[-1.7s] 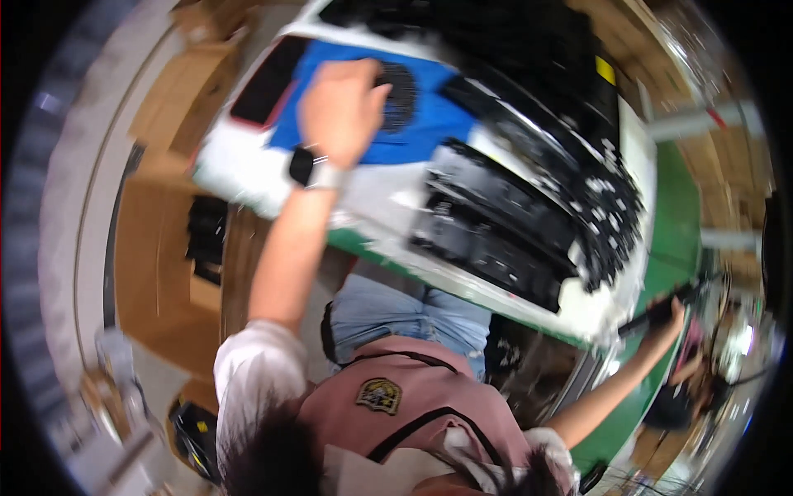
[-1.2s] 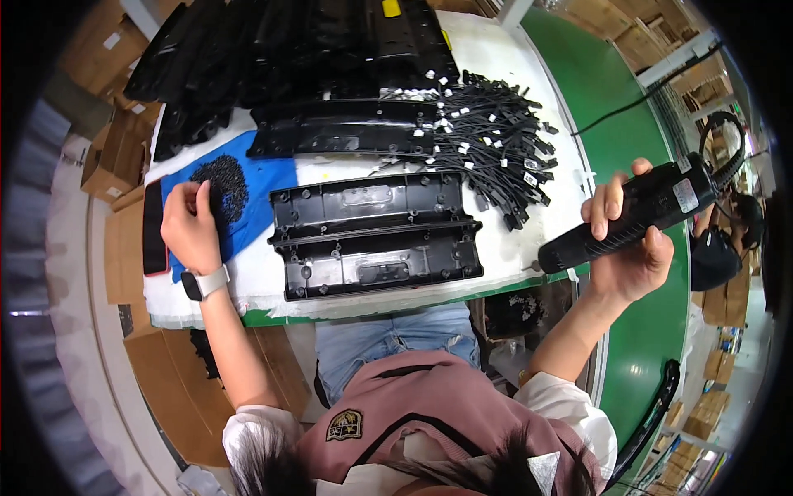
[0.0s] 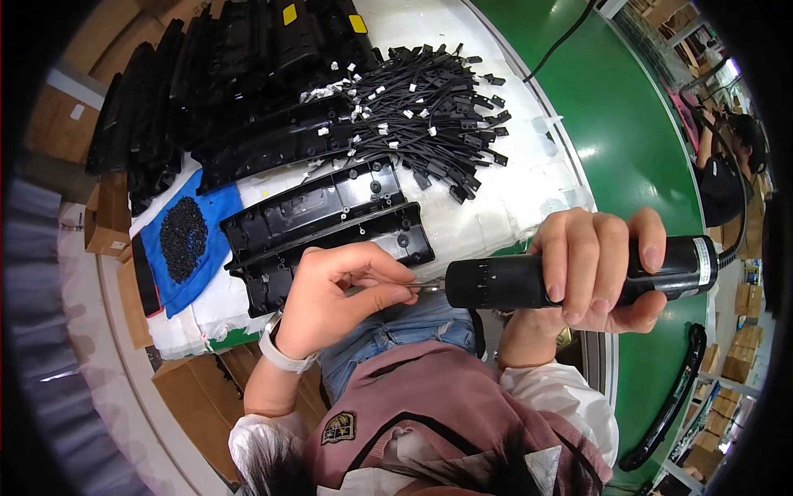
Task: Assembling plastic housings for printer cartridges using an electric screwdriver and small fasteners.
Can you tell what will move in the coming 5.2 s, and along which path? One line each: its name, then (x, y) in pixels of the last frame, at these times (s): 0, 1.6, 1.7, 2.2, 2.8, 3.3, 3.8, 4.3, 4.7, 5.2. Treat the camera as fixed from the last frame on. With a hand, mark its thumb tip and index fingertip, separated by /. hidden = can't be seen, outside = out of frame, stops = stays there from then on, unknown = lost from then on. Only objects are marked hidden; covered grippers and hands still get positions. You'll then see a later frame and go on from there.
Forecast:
black electric screwdriver: (576, 275) (619, 293) (614, 290) (498, 316) (371, 338) (365, 339) (318, 346) (392, 322) (396, 324) (377, 321)
thin black cable with connector: hidden (361, 87) (276, 123) (239, 281) (257, 274) (256, 275) (258, 271) (242, 299) stops
left hand: (404, 292)/(408, 279) (325, 10)/outside (276, 104)/(270, 69) (327, 296)/(338, 276) (336, 298)/(339, 288) (337, 295)/(336, 290) (341, 289)/(332, 290) (230, 246)/(223, 234) (177, 234)/(173, 238) (175, 234)/(174, 235)
right hand: (663, 319)/(658, 260) (656, 319)/(657, 274) (654, 323)/(654, 274) (540, 402)/(549, 326) (371, 419)/(357, 370) (366, 422)/(348, 369) (314, 407)/(309, 353) (421, 402)/(402, 314) (409, 387)/(397, 316) (386, 380)/(370, 303)

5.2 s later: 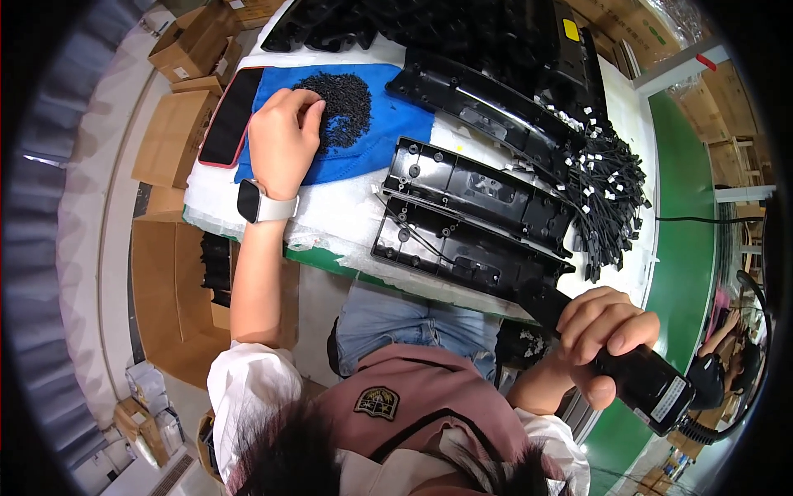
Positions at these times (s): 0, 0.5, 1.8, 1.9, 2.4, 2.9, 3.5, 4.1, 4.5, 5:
black electric screwdriver: (610, 356) (615, 351) (593, 353) (594, 352) (553, 375) (545, 358) (602, 330) (610, 329) (607, 308) (585, 344)
large open cardboard box: (183, 298) (183, 298) (183, 298) (183, 298) (183, 298) (183, 298) (183, 298) (183, 298) (183, 298) (206, 317)
left hand: (320, 102)/(316, 100) (324, 105)/(324, 102) (457, 301)/(463, 291) (456, 307)/(463, 293) (289, 114)/(269, 105) (280, 106)/(267, 109) (461, 251)/(466, 238) (508, 312)/(515, 302) (426, 314)/(384, 245) (249, 305)/(247, 303)
right hand: (579, 399)/(615, 343) (591, 397)/(626, 337) (642, 421)/(656, 375) (650, 417)/(661, 373) (529, 443)/(554, 402) (511, 420)/(539, 377) (638, 399)/(651, 354) (688, 372)/(685, 344) (714, 342)/(691, 335) (692, 383)/(665, 374)

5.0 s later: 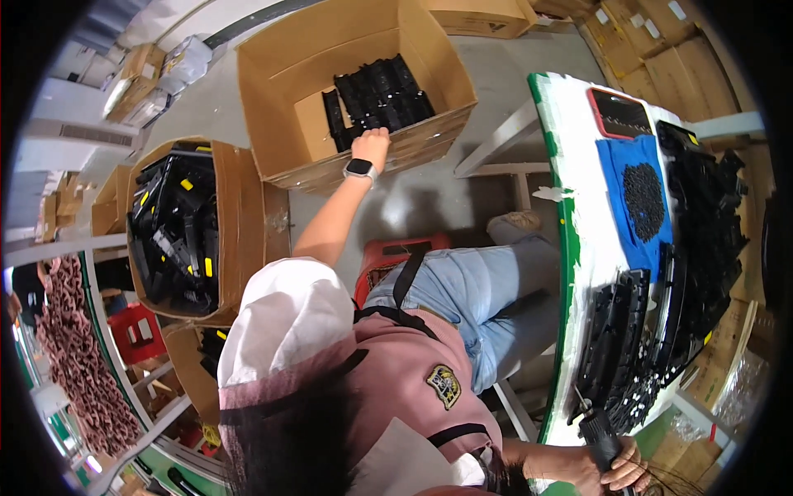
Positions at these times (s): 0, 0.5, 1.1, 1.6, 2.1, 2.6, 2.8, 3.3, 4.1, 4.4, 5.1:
black electric screwdriver: (606, 451) (588, 480) outside outside outside (564, 495) (562, 495) (573, 485) (619, 476) (648, 454) (689, 395)
thin black cable with connector: hidden hidden hidden (604, 422) (637, 398) (674, 365) (689, 349) (653, 313) (608, 383) (611, 381) (616, 369)
large open cardboard box: (353, 97) (359, 97) (449, 77) stops
left hand: (382, 141)/(382, 138) (381, 180)/(383, 172) (638, 303)/(640, 302) (609, 425)/(611, 423) (707, 427)/(709, 425) (720, 380)/(724, 379) (725, 353)/(723, 353) (673, 301)/(674, 299) (618, 344)/(624, 341) (614, 343)/(621, 338) (615, 338)/(618, 337)
right hand: outside/(633, 492) outside outside outside outside outside/(578, 484) (565, 495)/(576, 483) (562, 491)/(576, 474) (598, 493)/(621, 468) (631, 482)/(655, 454) (686, 400)/(691, 377)

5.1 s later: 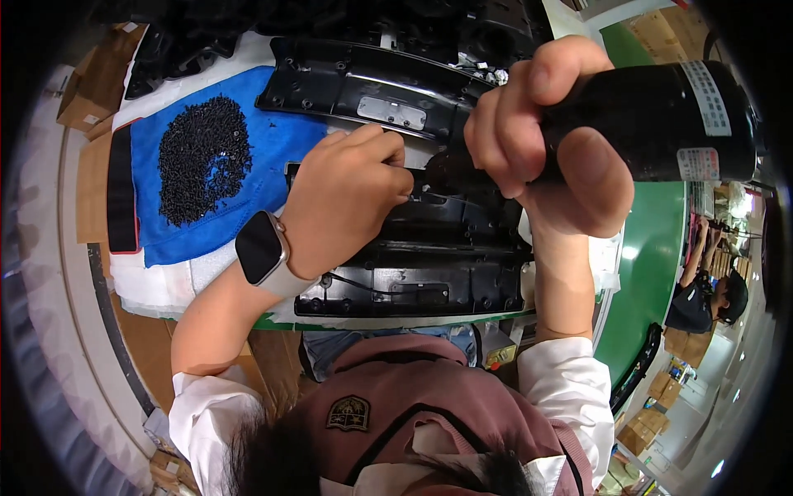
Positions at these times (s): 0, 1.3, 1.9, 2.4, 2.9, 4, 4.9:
black electric screwdriver: (601, 134) (567, 107) (587, 195) (577, 195) (621, 235) (598, 194) (569, 162)
left hand: (397, 196)/(395, 192) (400, 192)/(399, 194) (183, 168)/(166, 166) (177, 162)/(169, 164) (296, 178)/(304, 167) (392, 277)/(380, 232) (390, 254)/(379, 235)
right hand: (610, 179)/(539, 78) (452, 128)/(469, 88) (761, 250)/(657, 96) (730, 380)/(639, 147) (750, 288)/(747, 220) (520, 128)/(498, 74) (460, 121)/(474, 72)

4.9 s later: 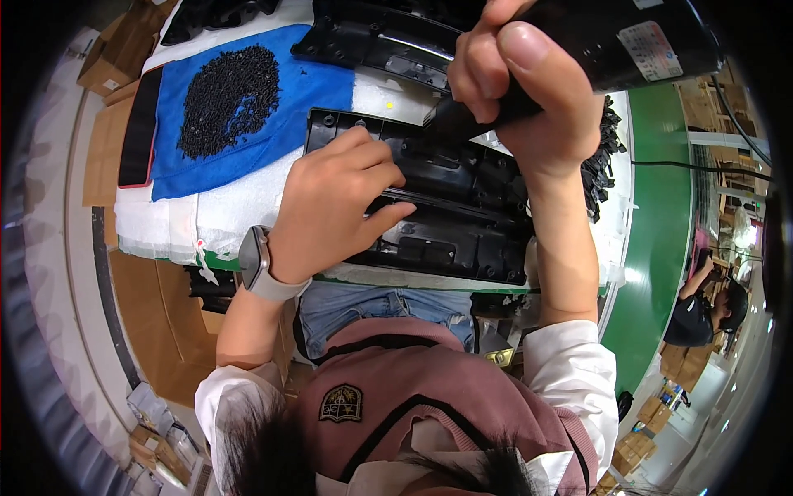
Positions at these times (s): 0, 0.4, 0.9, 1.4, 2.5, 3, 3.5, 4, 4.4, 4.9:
black electric screwdriver: (570, 62) (538, 48) (698, 211) (619, 199) hidden hidden (636, 222) stops
black plastic housing: (421, 242) (421, 242) (421, 242) (253, 209) (227, 303) (225, 303) hidden hidden hidden hidden
black plastic housing: (419, 161) (419, 161) (434, 164) (222, 133) (225, 287) (224, 282) hidden hidden hidden hidden
black plastic housing: hidden hidden hidden hidden hidden hidden hidden (475, 2) outside outside
left hand: (401, 206)/(393, 184) (397, 207)/(390, 183) (406, 205)/(401, 187) (183, 249)/(152, 226) (210, 308)/(203, 305) (235, 292)/(235, 290) (116, 280)/(111, 273) (259, 86)/(265, 78) (288, 99)/(297, 94) (289, 103)/(299, 99)
right hand: (482, 22)/(492, 10) (426, 28)/(453, 39) (743, 175)/(716, 116) (618, 181)/(637, 174) (238, 229)/(221, 217) (235, 234)/(212, 223) (254, 182)/(236, 156) outside outside outside

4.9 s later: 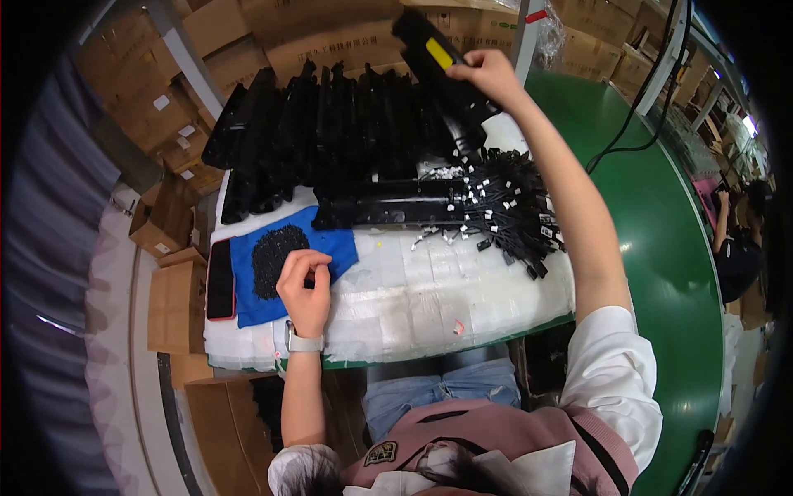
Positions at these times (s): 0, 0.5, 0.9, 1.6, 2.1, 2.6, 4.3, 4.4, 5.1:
black electric screwdriver: (590, 226) (590, 226) (590, 226) (590, 226) (592, 227) (636, 234) (640, 336) (639, 336) (624, 334)
black plastic housing with yellow label: (444, 68) (412, 259) (420, 324) (429, 318) (439, 313) stops
black plastic housing: (449, 105) (425, 280) (423, 266) stops
thin black cable with connector: hidden hidden hidden hidden hidden hidden (555, 188) (556, 186) (489, 188)
left hand: (321, 265)/(325, 261) (286, 261)/(304, 242) (306, 279)/(319, 265) (308, 259)/(305, 251) (266, 255)/(262, 261) (405, 281)/(405, 265) (536, 205)/(537, 204) (536, 202)/(538, 200) (516, 125)/(515, 108)
right hand: (448, 73)/(465, 78) (451, 259)/(452, 239) (476, 341)/(480, 331) (462, 341)/(459, 327) (591, 224)/(610, 215) (638, 239)/(630, 191) (673, 339)/(668, 305) (672, 338)/(667, 304) (656, 336)/(652, 297)

